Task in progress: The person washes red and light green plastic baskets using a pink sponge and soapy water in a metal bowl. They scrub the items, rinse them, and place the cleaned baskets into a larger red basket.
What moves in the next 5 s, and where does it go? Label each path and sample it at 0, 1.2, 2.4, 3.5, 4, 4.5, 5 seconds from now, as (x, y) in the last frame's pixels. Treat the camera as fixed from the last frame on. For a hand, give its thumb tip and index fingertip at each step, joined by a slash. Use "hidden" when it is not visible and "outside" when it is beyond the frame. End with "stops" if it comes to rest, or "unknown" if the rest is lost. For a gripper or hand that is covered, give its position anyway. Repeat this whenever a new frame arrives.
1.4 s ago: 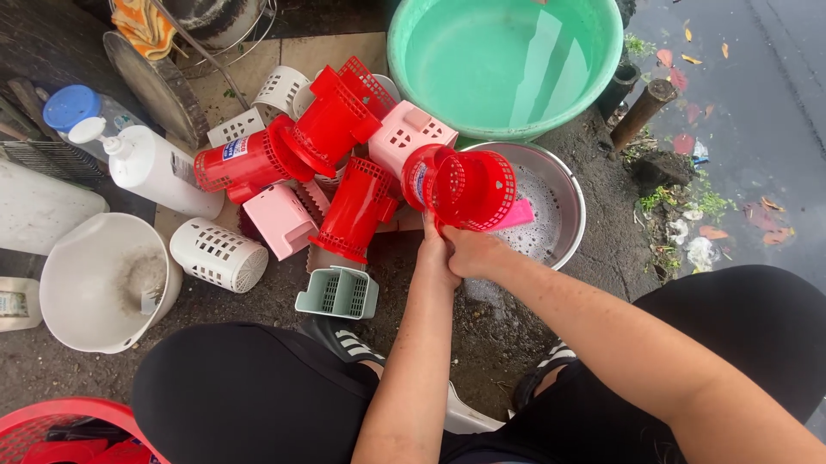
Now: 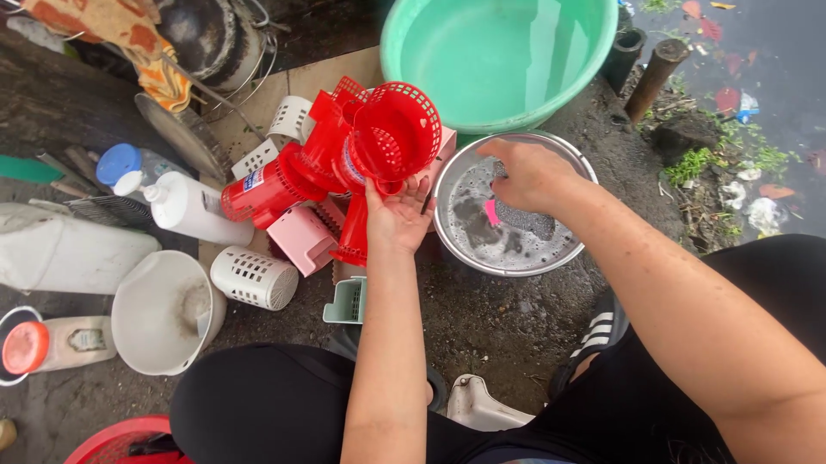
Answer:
red plastic utensil holder with label: (387, 137) (406, 152) (416, 168) (410, 182) (420, 167) (426, 171) (413, 168)
gray mesh scouring cloth: (524, 214) (478, 271) (518, 185) (483, 279) (484, 279) (485, 279) (476, 280)
left hand: (364, 178)/(401, 186) (393, 188)/(425, 180) (404, 191)/(424, 198) (395, 177)/(431, 201) (407, 193)/(441, 195) (412, 192)/(447, 193) (394, 200)/(433, 200)
right hand: (498, 182)/(477, 154) (446, 244)/(420, 209) (498, 147)/(478, 135) (443, 255)/(433, 248) (446, 256)/(447, 240) (456, 248)/(448, 235) (439, 254)/(413, 226)

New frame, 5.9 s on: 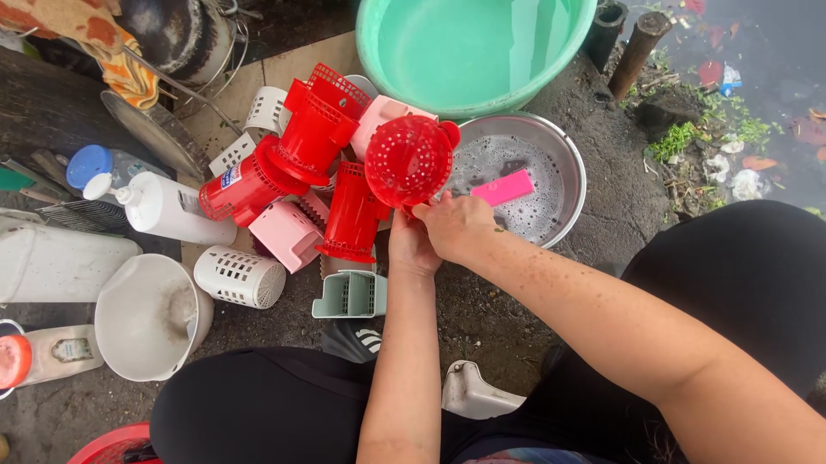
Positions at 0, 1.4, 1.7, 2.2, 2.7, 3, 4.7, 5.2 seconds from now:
red plastic utensil holder with label: (409, 161) (408, 168) (413, 155) (397, 161) (312, 214) stops
gray mesh scouring cloth: hidden (466, 261) (467, 255) (464, 264) (482, 227) hidden hidden hidden
left hand: (395, 193)/(429, 191) (403, 196)/(429, 192) (401, 198)/(426, 194) (390, 193)/(413, 192) (336, 220)/(335, 242) (251, 207)/(250, 207) outside outside
right hand: (443, 228)/(430, 228) (444, 234)/(423, 229) (443, 221)/(421, 219) (429, 232)/(420, 226) (461, 216)/(458, 212) (499, 235)/(476, 214) unknown

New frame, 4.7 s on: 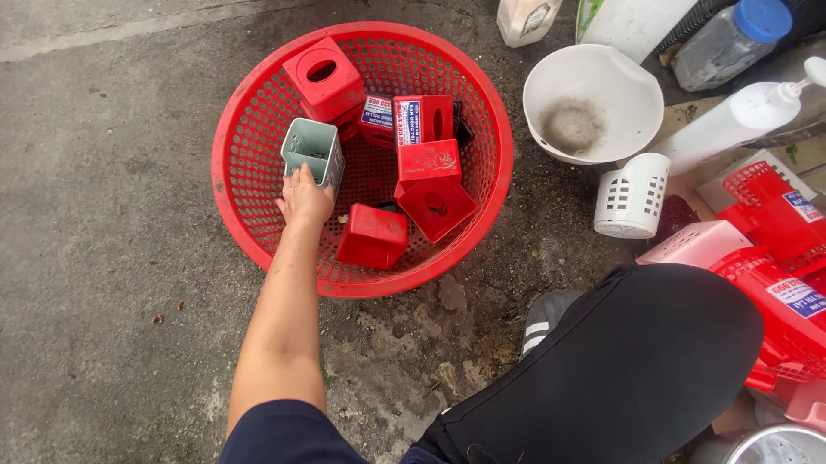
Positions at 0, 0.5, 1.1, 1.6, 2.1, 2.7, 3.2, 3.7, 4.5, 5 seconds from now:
pale blue-green plastic utensil holder: (312, 156) (318, 162) outside outside outside outside outside outside outside outside
left hand: (333, 188)/(305, 166) (295, 154)/(294, 164) outside outside outside outside outside outside outside outside

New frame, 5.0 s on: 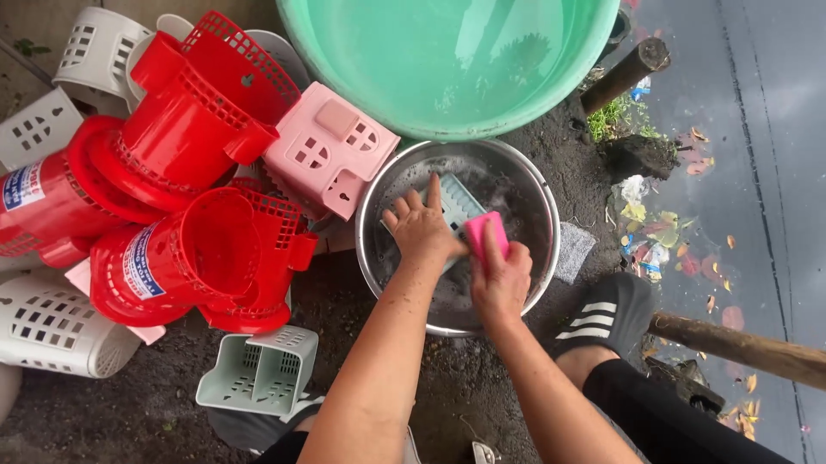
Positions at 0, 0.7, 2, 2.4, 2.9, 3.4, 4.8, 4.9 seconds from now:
pink scrub brush: (485, 237) (455, 187) (491, 218) (501, 230) (486, 240) (484, 247) (507, 238) (502, 240)
pale blue-green plastic utensil holder: (449, 219) hidden (436, 249) (445, 266) (440, 230) (450, 227) (460, 247) (454, 244)
left hand: (469, 246)/(434, 177) (453, 256)/(433, 190) (441, 267)/(409, 208) (456, 259)/(406, 218) (434, 263)/(414, 205) (438, 242)/(435, 206) (455, 271)/(443, 210) (464, 284)/(444, 222)
right hand: (478, 253)/(493, 221) (455, 215)/(453, 179) (488, 218)/(503, 205) (491, 246)/(514, 218) (481, 263)/(494, 231) (476, 272)/(472, 238) (508, 262)/(510, 233) (502, 267)/(497, 240)

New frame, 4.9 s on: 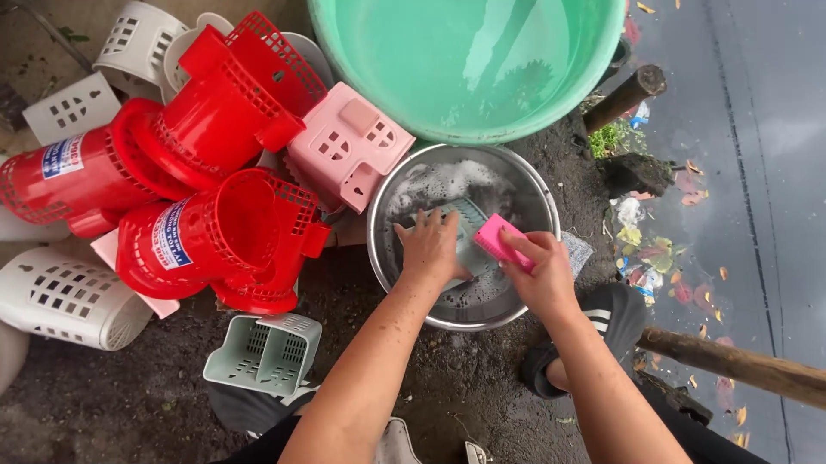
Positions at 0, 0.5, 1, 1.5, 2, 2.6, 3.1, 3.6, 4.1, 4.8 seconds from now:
pink scrub brush: (503, 242) (497, 256) (494, 253) (492, 234) (501, 222) (500, 242) (472, 222) (497, 196) (496, 252) (441, 212)
pale blue-green plastic utensil holder: (461, 236) (464, 234) (465, 235) (465, 228) (467, 217) (466, 219) (455, 221) (462, 220) (457, 224) (456, 199)
left hand: (469, 274)/(453, 215) (451, 268)/(453, 206) (444, 263)/(459, 203) (449, 266)/(463, 199) (451, 272)/(457, 195) (441, 263)/(454, 194) (456, 271)/(447, 192) (457, 272)/(436, 188) (450, 270)/(437, 195) (458, 262)/(409, 206)
right hand: (504, 261)/(501, 235) (494, 262)/(491, 248) (492, 263)/(492, 245) (490, 250)/(493, 228) (494, 245)/(506, 220) (479, 251)/(516, 224) (479, 247)/(468, 218) (500, 226)/(492, 209) (490, 269)/(493, 232) (464, 231)/(459, 211)

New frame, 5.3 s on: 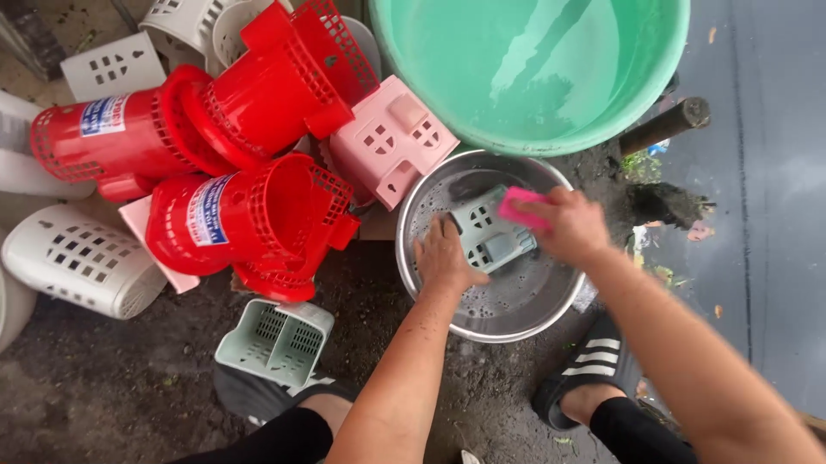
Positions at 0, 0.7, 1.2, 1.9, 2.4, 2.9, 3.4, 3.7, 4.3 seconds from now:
pink scrub brush: (525, 209) (528, 241) (527, 244) (555, 237) (525, 267) (504, 259) (536, 226) (539, 262) (542, 263)
pale blue-green plastic utensil holder: (488, 229) (497, 243) (496, 250) (490, 227) (486, 243) (496, 235) (494, 236) (494, 234) (475, 247)
left hand: (490, 280)/(446, 216) (481, 282)/(496, 206) (491, 286)/(496, 207) (494, 246)/(461, 212) (464, 275)/(474, 208) (471, 258)/(473, 210) (480, 274)/(474, 214) (479, 269)/(475, 209) (481, 299)/(484, 278)
right hand: (525, 232)/(508, 213) (517, 265)/(525, 227) (515, 260)/(526, 225) (552, 243)/(565, 217) (523, 286)/(529, 250) (497, 278)/(508, 240) (523, 251)/(536, 212) (523, 277)/(544, 240) (538, 264)/(549, 252)

